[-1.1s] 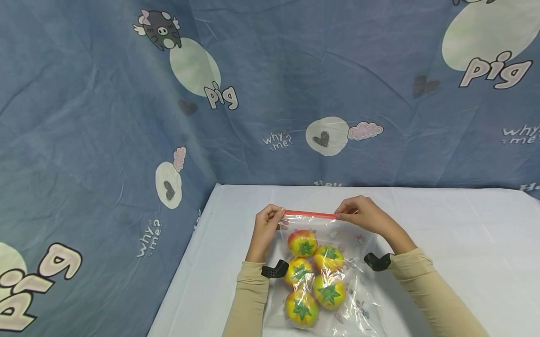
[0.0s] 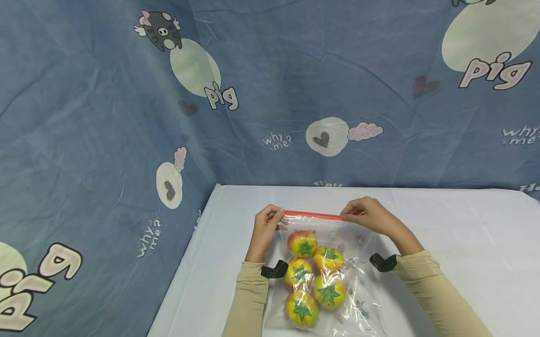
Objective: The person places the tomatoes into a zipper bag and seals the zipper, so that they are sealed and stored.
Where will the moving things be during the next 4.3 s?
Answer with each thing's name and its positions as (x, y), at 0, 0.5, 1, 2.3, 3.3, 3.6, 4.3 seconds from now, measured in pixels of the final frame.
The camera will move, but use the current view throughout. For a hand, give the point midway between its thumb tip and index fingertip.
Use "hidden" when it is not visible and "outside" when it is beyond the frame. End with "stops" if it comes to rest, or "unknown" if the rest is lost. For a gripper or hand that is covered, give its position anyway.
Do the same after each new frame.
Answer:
right hand: (334, 218) (336, 218) (339, 218) (347, 219) (355, 219) (356, 219) unknown

